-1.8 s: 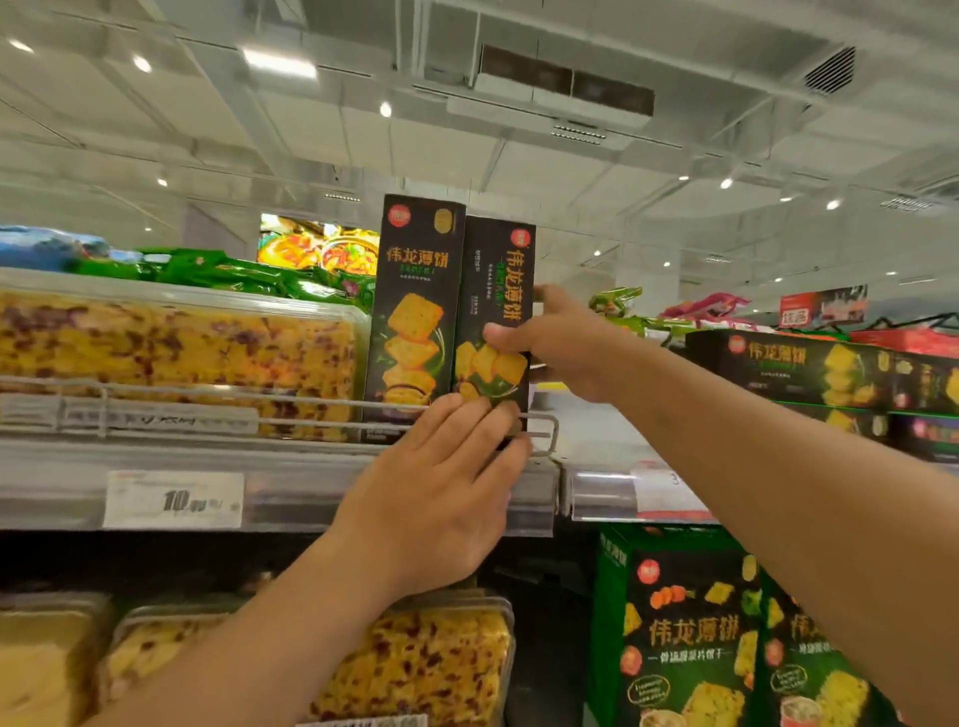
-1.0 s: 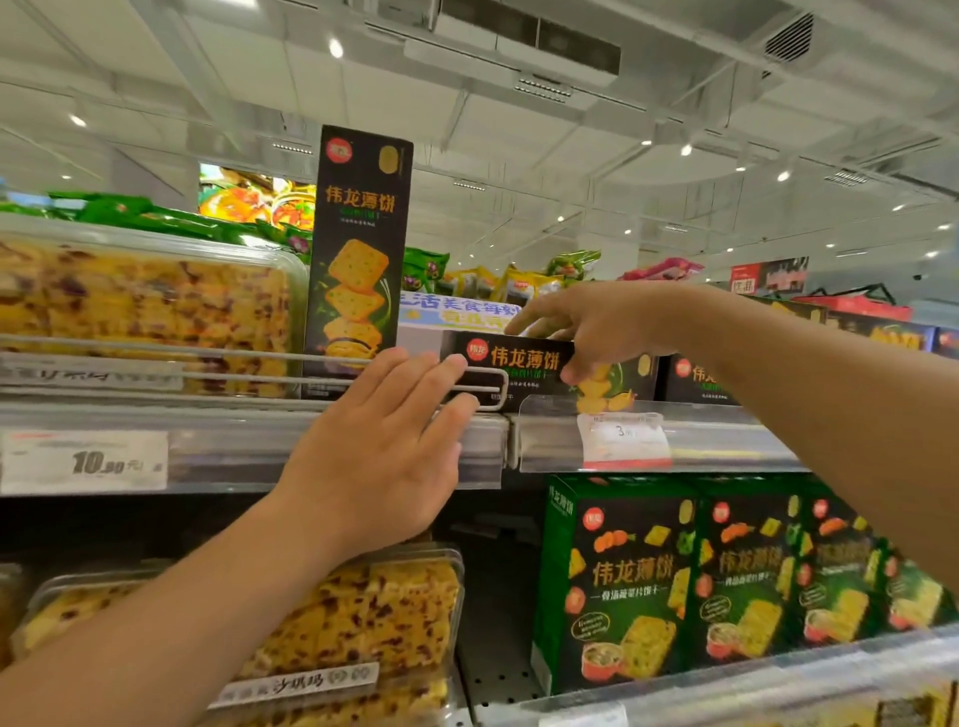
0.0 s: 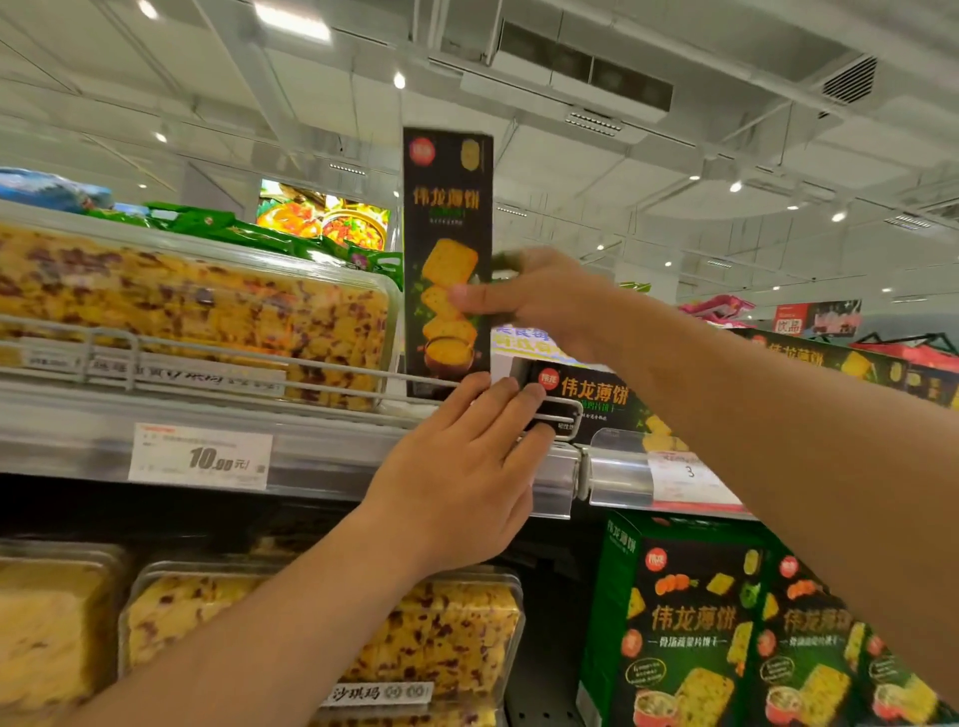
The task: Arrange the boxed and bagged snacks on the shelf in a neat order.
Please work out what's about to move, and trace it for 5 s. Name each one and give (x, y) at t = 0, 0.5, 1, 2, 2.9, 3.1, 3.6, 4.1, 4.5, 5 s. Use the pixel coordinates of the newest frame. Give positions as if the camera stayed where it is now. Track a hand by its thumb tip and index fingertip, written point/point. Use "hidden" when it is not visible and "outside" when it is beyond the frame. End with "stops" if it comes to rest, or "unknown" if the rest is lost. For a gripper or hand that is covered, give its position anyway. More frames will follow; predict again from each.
slim black cracker box: (447, 262) (571, 278) (609, 329) (621, 333) hidden hidden hidden hidden hidden hidden
left hand: (527, 466)/(532, 426) (525, 469)/(530, 422) (527, 472)/(532, 425) (558, 434)/(540, 395) outside outside outside outside outside outside
right hand: (447, 301)/(456, 288) (593, 295)/(567, 249) (615, 323)/(583, 298) (726, 382)/(696, 317) outside outside outside outside outside outside

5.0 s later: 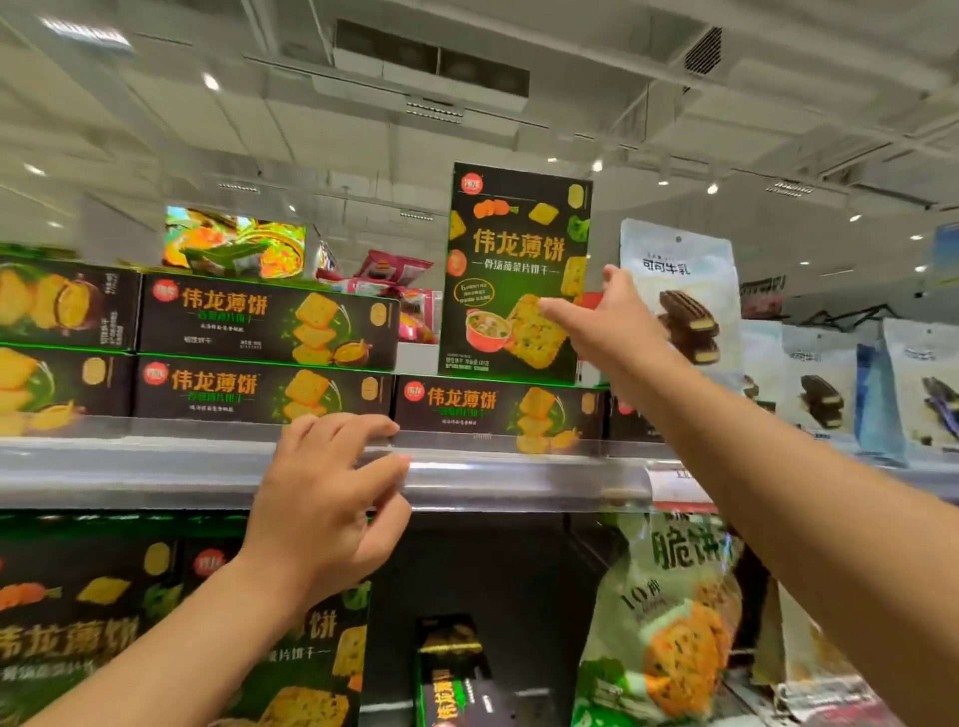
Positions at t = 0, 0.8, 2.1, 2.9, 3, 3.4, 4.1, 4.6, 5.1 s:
large green and black vegetable cracker box: (515, 274) (520, 247) (343, 442) (291, 417) (275, 416) (283, 440) (283, 439) (434, 485) (495, 631)
slim black cracker box: (457, 675) (457, 675) outside (595, 514) (610, 408) (528, 332) (505, 344) stops
left hand: (396, 493)/(392, 489) (406, 479)/(410, 468) (261, 465)/(271, 443) (210, 434)/(228, 418) (198, 433)/(221, 416) (191, 451)/(215, 432) (196, 453)/(218, 431) (309, 485)/(348, 438) (335, 509)/(346, 461)
right hand: (539, 300)/(596, 267) (552, 283)/(580, 250) outside/(448, 680) (610, 451)/(574, 386) (614, 341)/(571, 282) (476, 298)/(459, 294) (433, 278)/(406, 269) (470, 400)/(433, 309) (538, 643)/(510, 553)

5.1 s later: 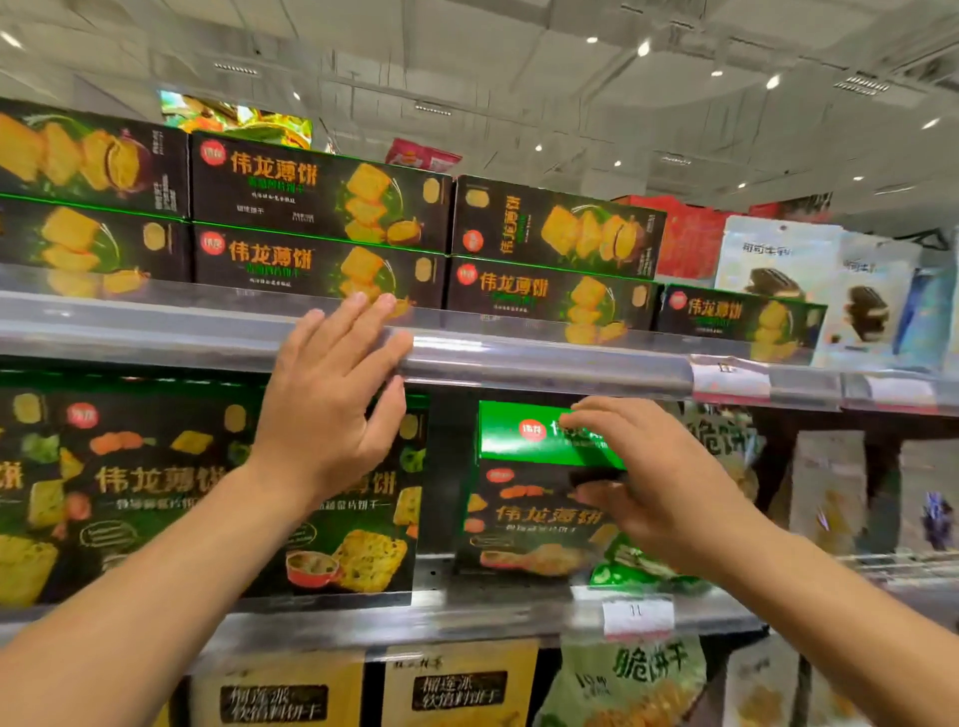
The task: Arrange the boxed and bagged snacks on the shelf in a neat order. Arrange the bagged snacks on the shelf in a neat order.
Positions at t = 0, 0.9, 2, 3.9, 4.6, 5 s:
large green and black vegetable cracker box: (542, 492) (490, 500) (570, 434) stops
white and blue cocoa biscuit pouch: hidden hidden hidden (647, 272) (852, 191) outside
left hand: (398, 379)/(403, 339) (397, 367)/(404, 336) (658, 337)/(645, 335) (660, 338)/(651, 330) (692, 347)/(675, 334) outside/(937, 257)
right hand: (581, 503)/(560, 428) (509, 429)/(498, 386) (674, 240)/(655, 239) (673, 289)/(678, 278) (896, 208)/outside outside

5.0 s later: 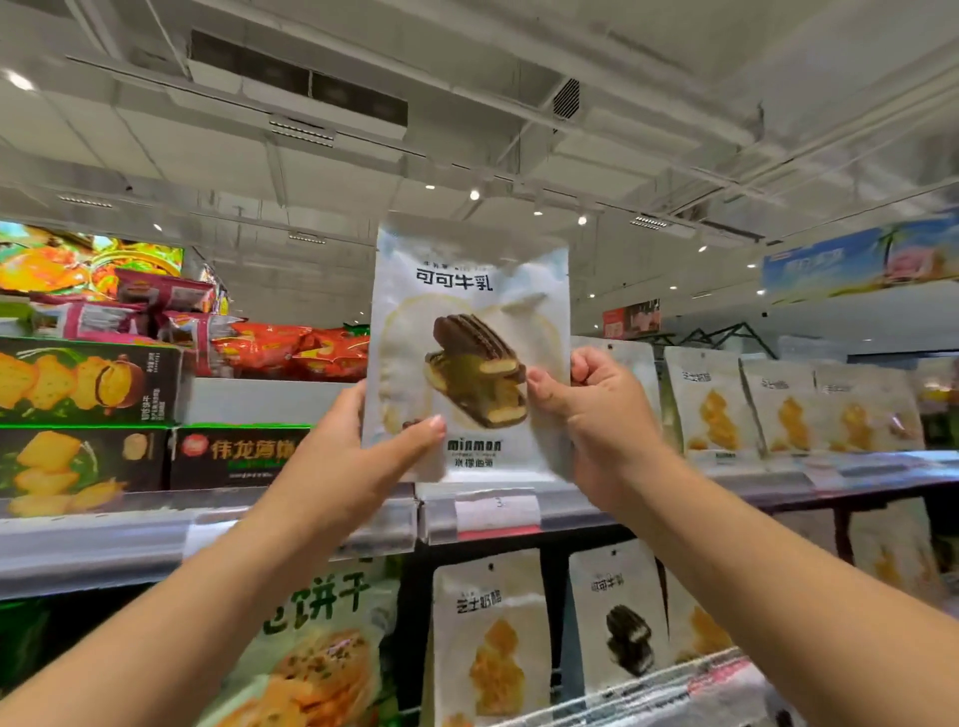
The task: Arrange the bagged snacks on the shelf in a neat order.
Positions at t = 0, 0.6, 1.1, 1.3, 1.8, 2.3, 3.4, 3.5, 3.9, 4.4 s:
white and blue cocoa biscuit pouch: (470, 352) (550, 416) (526, 397) (522, 410) (538, 364) (500, 391) (485, 410) (485, 405) stops
left hand: (446, 421)/(420, 382) (558, 490)/(523, 441) (523, 469)/(485, 428) (514, 477)/(486, 435) (447, 520)/(433, 490) (442, 523)/(432, 483) (342, 449)/(310, 435) (344, 451)/(316, 415) (360, 471)/(368, 418) (478, 579)/(481, 526)
right hand: (524, 380)/(532, 369) (615, 427)/(589, 426) (536, 339)/(534, 272) (525, 349)/(539, 326) (537, 311)/(550, 290) (499, 344)/(503, 327) (483, 364)/(491, 341) (484, 362)/(484, 328) (558, 484)/(549, 448) (569, 518)/(557, 480)

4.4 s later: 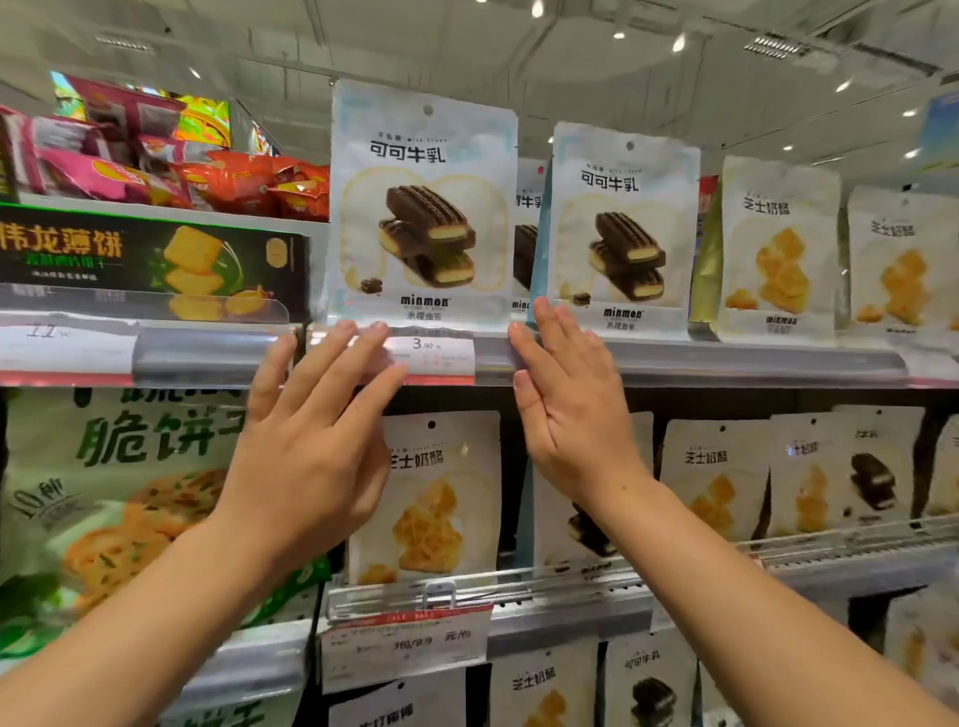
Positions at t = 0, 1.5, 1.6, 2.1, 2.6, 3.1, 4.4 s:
white and yellow cheese biscuit pouch: (426, 507) (648, 637) (748, 687) outside outside outside outside
white and blue cocoa biscuit pouch: (874, 471) (874, 471) (874, 471) (874, 471) (874, 471) (874, 471) (955, 530)
left hand: (375, 431)/(392, 370) (611, 548)/(603, 528) (707, 607)/(696, 566) outside outside outside outside
right hand: (520, 373)/(514, 325) (720, 584)/(729, 565) (827, 618)/(840, 602) outside outside outside outside

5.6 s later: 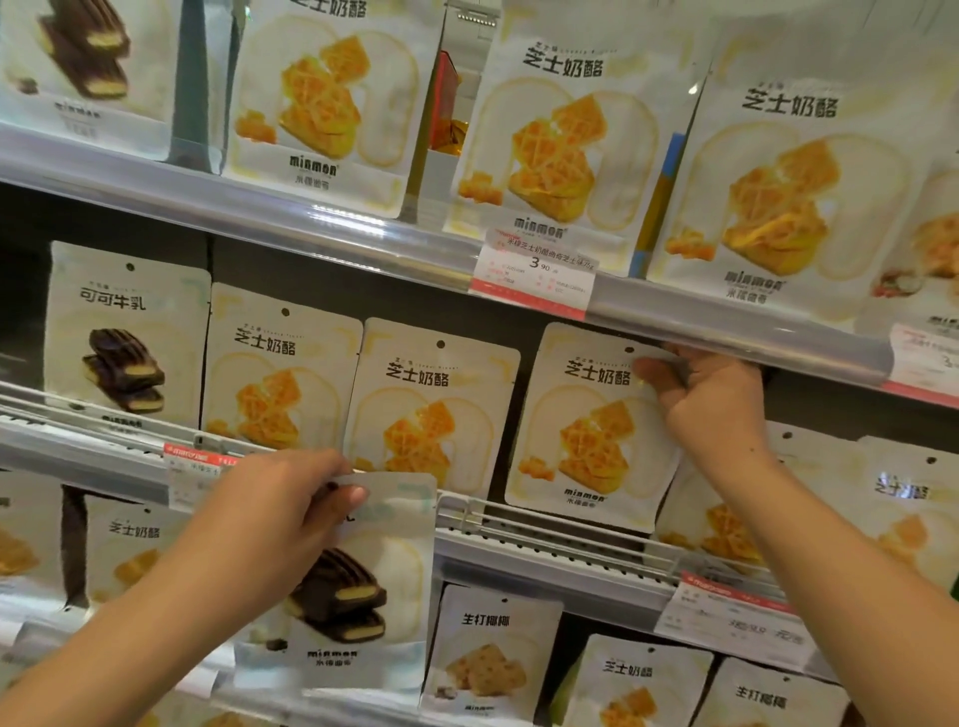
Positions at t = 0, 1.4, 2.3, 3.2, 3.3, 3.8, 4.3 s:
white and yellow cheese biscuit pouch: (592, 430) (602, 470) hidden hidden hidden hidden hidden
white and blue cocoa biscuit pouch: (342, 585) (327, 675) outside outside outside (7, 314) outside
left hand: (363, 483)/(338, 513) (307, 563)/(304, 549) outside outside outside outside outside
right hand: (640, 362)/(637, 355) (350, 577)/(341, 554) outside outside outside/(10, 223) (31, 270)/(86, 256) outside

